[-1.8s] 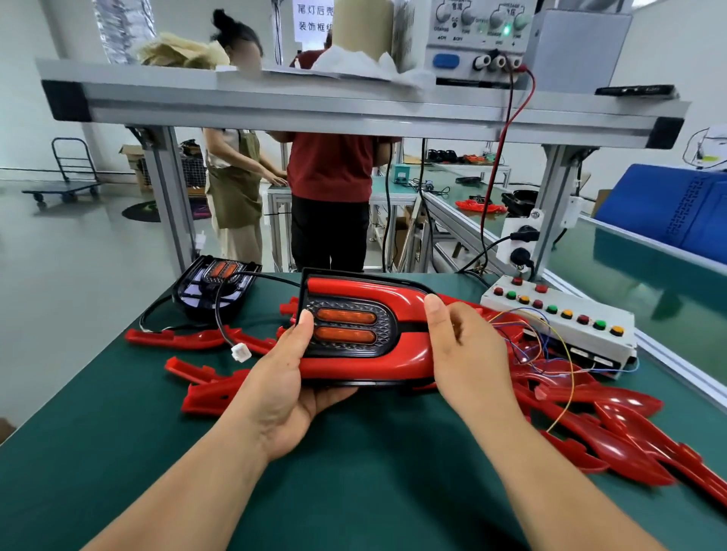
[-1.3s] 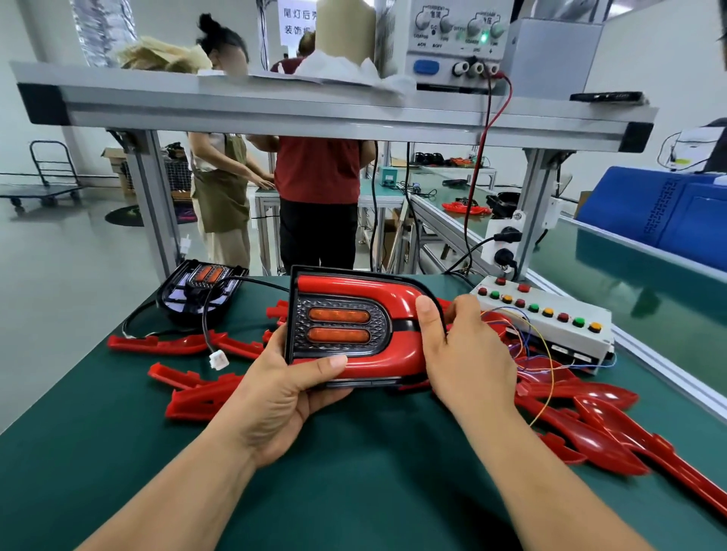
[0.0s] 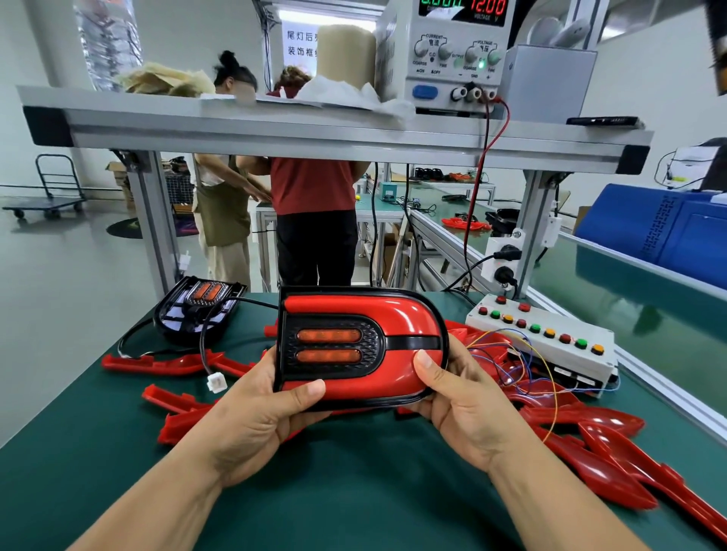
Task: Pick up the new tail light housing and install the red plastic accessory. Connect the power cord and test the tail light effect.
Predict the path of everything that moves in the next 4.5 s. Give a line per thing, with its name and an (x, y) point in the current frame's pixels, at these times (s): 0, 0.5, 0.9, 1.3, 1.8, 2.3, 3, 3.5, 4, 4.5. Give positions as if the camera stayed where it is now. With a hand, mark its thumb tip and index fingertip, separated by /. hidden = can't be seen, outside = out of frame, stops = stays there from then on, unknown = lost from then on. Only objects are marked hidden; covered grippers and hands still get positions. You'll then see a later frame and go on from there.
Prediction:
red and black tail light with cord: (360, 347) (374, 332) (379, 331) (379, 331) (387, 328) (406, 369) (379, 445) (361, 458) (358, 448) (368, 455)
left hand: (324, 388)/(329, 342) (307, 365)/(329, 338) (311, 359)/(332, 341) (313, 360)/(331, 334) (311, 359)/(331, 331) (324, 367)/(344, 364) (209, 400)/(234, 359) (254, 328)/(253, 314) (334, 351)/(335, 342) (324, 345)/(326, 332)
right hand: (411, 362)/(402, 335) (439, 339)/(420, 331) (443, 338)/(428, 331) (403, 365)/(418, 321) (416, 360)/(423, 321) (466, 316)/(440, 329) (415, 362)/(404, 386) (413, 373)/(410, 410) (405, 364)/(421, 403) (434, 370)/(417, 360)

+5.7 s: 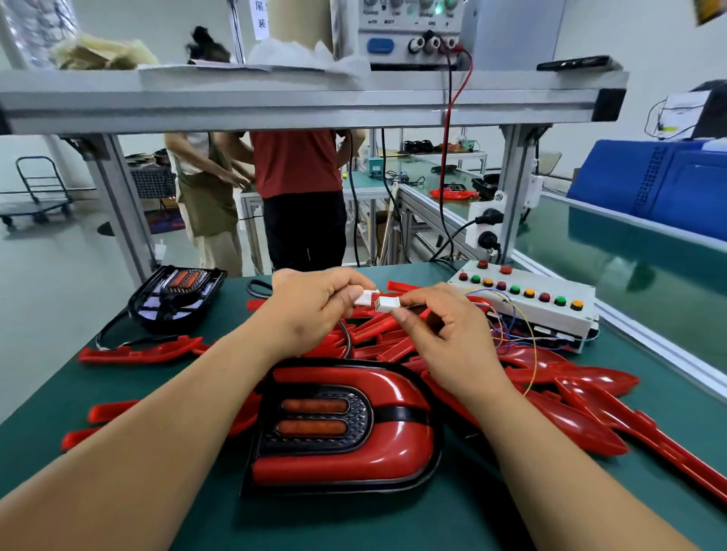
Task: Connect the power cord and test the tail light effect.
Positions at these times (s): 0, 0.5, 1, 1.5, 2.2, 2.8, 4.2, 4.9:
red and black tail light with cord: (343, 424) (343, 424) (343, 424) (343, 424) (346, 420) (348, 394) (344, 398) (344, 398)
white test connector with coloured wires: (389, 303) (395, 301) (390, 305) (390, 313) (384, 338) stops
left hand: (357, 281)/(376, 286) (371, 275)/(374, 298) (378, 280)/(374, 305) (386, 292)/(386, 313) (289, 533)/(297, 344) (320, 479)/(282, 317) (311, 412)/(287, 329) (292, 464)/(277, 329)
right hand: (395, 309)/(395, 305) (403, 307)/(402, 302) (406, 307)/(403, 302) (404, 315)/(403, 326) (420, 318)/(416, 306) (452, 314)/(469, 287) (453, 318)/(460, 289) (455, 310)/(487, 282)

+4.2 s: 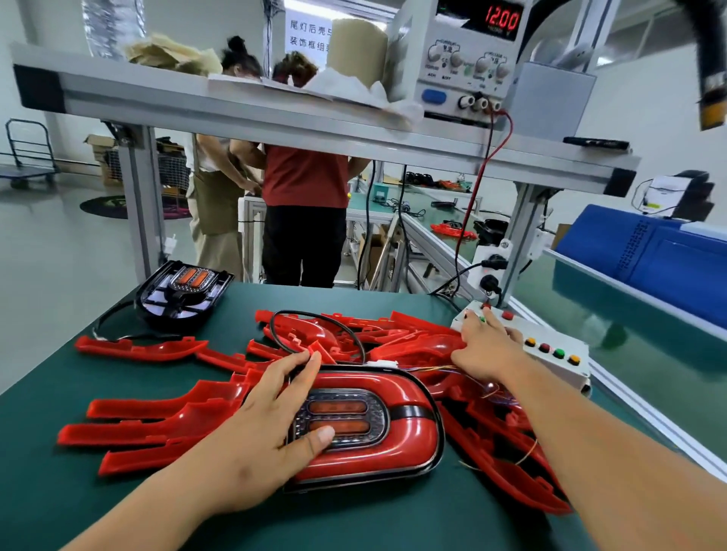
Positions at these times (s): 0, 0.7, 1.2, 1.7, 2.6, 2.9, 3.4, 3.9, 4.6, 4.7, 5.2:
left hand: (333, 435)/(317, 347) (315, 487)/(304, 345) (313, 454)/(303, 353) (310, 447)/(300, 354) (306, 445)/(296, 351) (310, 446)/(302, 352) (311, 447)/(299, 353) (311, 450)/(298, 352) (311, 448)/(301, 352) (311, 448)/(301, 352) (315, 449)/(298, 346)
right hand: (459, 355)/(466, 327) (463, 348)/(493, 324) (462, 348)/(489, 324) (463, 351)/(489, 325) (487, 353)/(527, 344) (485, 357)/(541, 345) (488, 357)/(531, 344) (497, 364)/(551, 352) stops

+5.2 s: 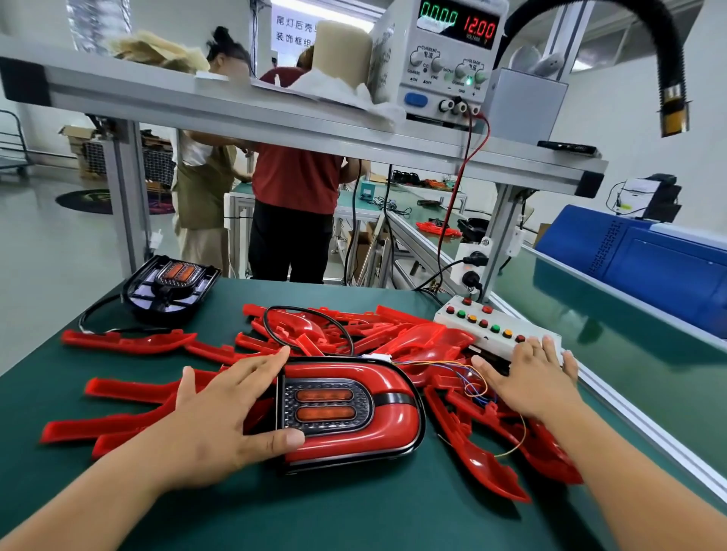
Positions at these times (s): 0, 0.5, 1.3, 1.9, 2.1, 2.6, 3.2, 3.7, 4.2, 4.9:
left hand: (299, 432)/(283, 338) (320, 477)/(301, 332) (319, 476)/(305, 333) (321, 478)/(304, 331) (319, 477)/(303, 333) (320, 477)/(303, 331) (318, 483)/(308, 337) (321, 476)/(308, 335) (319, 479)/(304, 335) (319, 483)/(305, 335)
right hand: (474, 356)/(520, 343) (487, 352)/(515, 348) (457, 326)/(469, 312) (456, 327)/(467, 317) (463, 333)/(482, 323) (462, 338)/(489, 328) (462, 338)/(487, 326) (466, 320)/(470, 313) (437, 323)/(447, 312) (433, 325)/(446, 310)

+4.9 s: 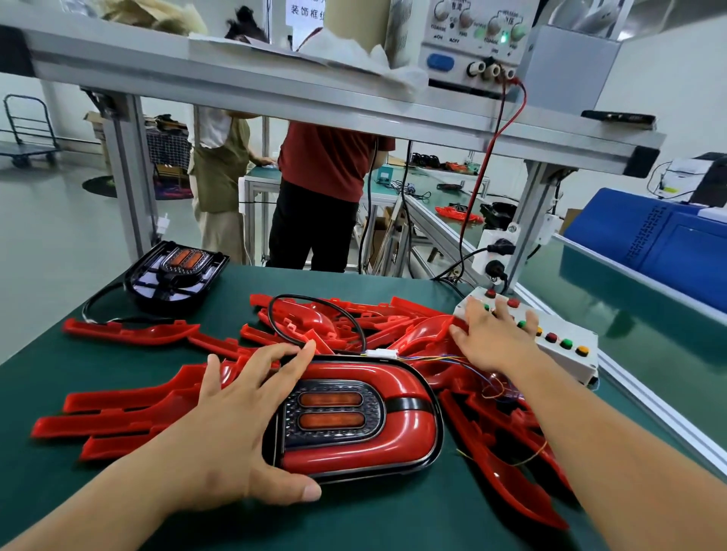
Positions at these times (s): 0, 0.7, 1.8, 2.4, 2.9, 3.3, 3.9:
white test connector with coloured wires: (386, 354) (386, 354) (387, 355) (404, 333) (403, 330) (410, 338) hidden
left hand: (322, 501)/(310, 333) (321, 499)/(312, 332) (361, 320)/(373, 302) (399, 326)/(396, 334) (411, 323)/(387, 333) (353, 260)/(362, 245) (210, 122)/(189, 92)
right hand: (454, 320)/(468, 303) (448, 323)/(463, 323) (389, 332)/(407, 355) (398, 332)/(402, 340) (397, 331)/(392, 338) (404, 330)/(402, 327) (351, 383)/(370, 373)

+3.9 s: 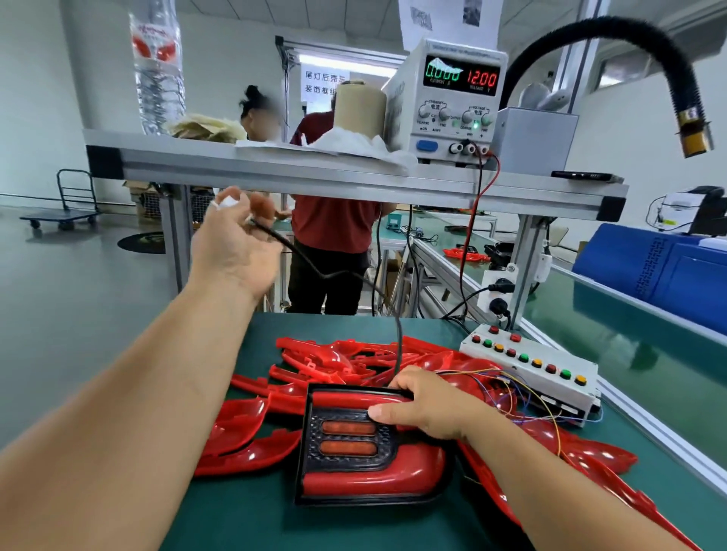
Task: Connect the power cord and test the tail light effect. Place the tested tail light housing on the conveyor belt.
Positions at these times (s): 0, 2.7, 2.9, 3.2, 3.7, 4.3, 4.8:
red and black tail light with cord: (373, 444) hidden (618, 333) outside outside (687, 322) (720, 312)

